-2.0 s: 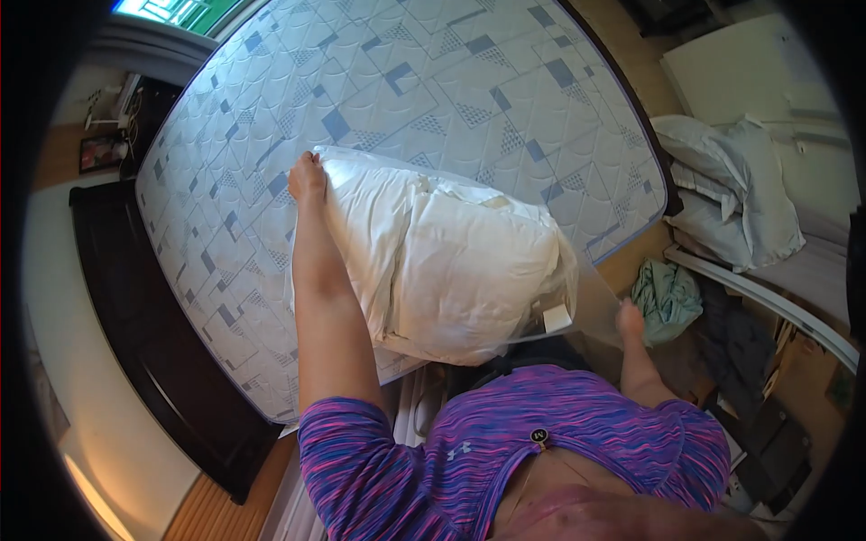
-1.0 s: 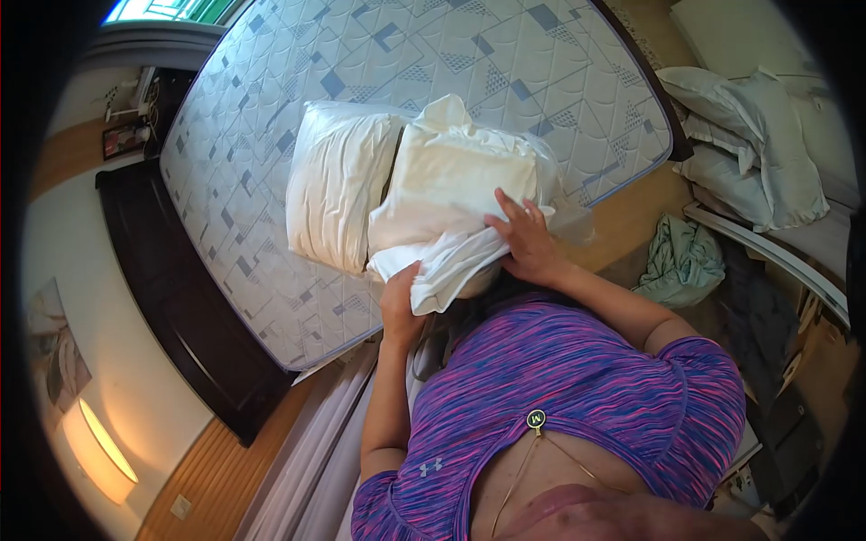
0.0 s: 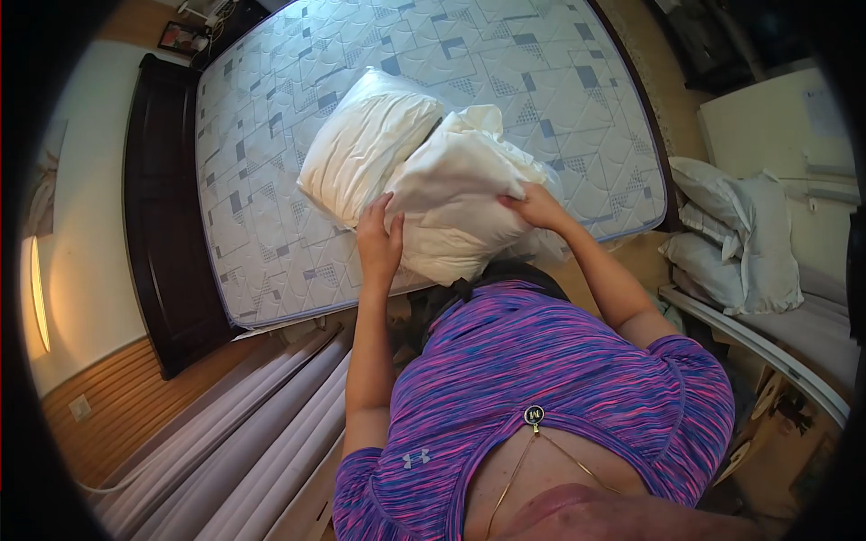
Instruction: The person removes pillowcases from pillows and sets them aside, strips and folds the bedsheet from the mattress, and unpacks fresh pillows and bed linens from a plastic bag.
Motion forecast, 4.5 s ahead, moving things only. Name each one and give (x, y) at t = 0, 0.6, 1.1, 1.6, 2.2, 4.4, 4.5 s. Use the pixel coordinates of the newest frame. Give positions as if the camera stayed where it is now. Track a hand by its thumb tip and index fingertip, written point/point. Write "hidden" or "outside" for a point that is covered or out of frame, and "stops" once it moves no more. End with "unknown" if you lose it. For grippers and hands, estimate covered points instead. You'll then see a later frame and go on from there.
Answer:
white fitted bedsheet: (460, 192) outside (450, 193) (453, 186) outside hidden (512, 58)
left hand: (397, 214)/(390, 197) (346, 226)/(349, 217) (349, 247)/(365, 240) (384, 204)/(386, 180) unknown
right hand: (501, 200)/(497, 184) (528, 28)/(513, 6) (484, 242)/(484, 231) (544, 202)/(539, 195) unknown

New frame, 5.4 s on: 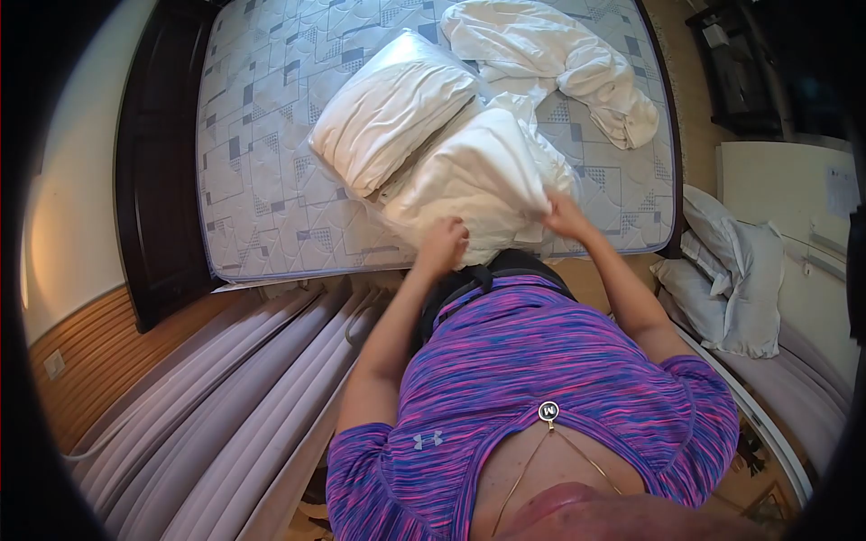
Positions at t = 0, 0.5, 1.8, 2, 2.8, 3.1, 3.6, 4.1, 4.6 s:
clear plastic bag of white linens: (419, 135) (419, 135) (419, 135) (450, 150) (454, 168) (476, 200) (590, 361) (596, 469) (458, 505)
folded white linen piece: (480, 176) (471, 190) (545, 33) (545, 33) (545, 33) (545, 33) hidden hidden hidden
left hand: (461, 234)/(458, 228) (434, 196)/(422, 164) (433, 157)/(429, 143) (395, 155)/(393, 144) unknown
right hand: (542, 210)/(531, 191) (464, 231)/(460, 209) (573, 149)/(582, 137) (551, 189)/(585, 192) (540, 208)/(535, 208) (544, 249)/(545, 256) (605, 421)/(602, 421) (568, 529)/(569, 524) outside

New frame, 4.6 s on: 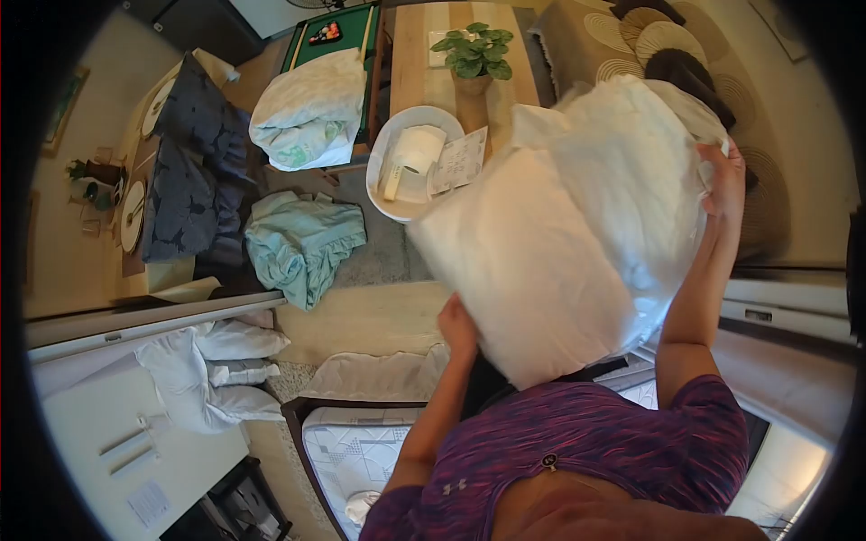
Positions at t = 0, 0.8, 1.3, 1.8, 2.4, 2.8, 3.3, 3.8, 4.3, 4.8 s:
clear plastic bag of white linens: (575, 230) (546, 171) (534, 165) (537, 163) (539, 151) (541, 153) (539, 173) (526, 165) (488, 148) (485, 162)
round basket with toilet paper and supplies: (417, 162) (417, 162) (416, 163) (404, 72) (368, 17) (391, 18) (391, 18) (391, 18) (391, 18) (405, 5)
left hand: (453, 297)/(461, 295) (487, 269)/(493, 264) (397, 214)/(393, 221) (367, 148)/(363, 141) (357, 46)/(361, 49) (414, 222)/(413, 224) (474, 250)/(491, 242) (433, 227)/(452, 225) (367, 112)/(380, 121) (386, 46)/(375, 52)
right hand: (701, 145)/(700, 126) (577, 96)/(570, 89) (571, 97)/(564, 88) (570, 96)/(562, 89) (569, 98)/(562, 93) (568, 98)/(562, 92) (568, 97)/(563, 90) (604, 100)/(604, 92) (603, 142)/(605, 135) (591, 137)/(596, 133)

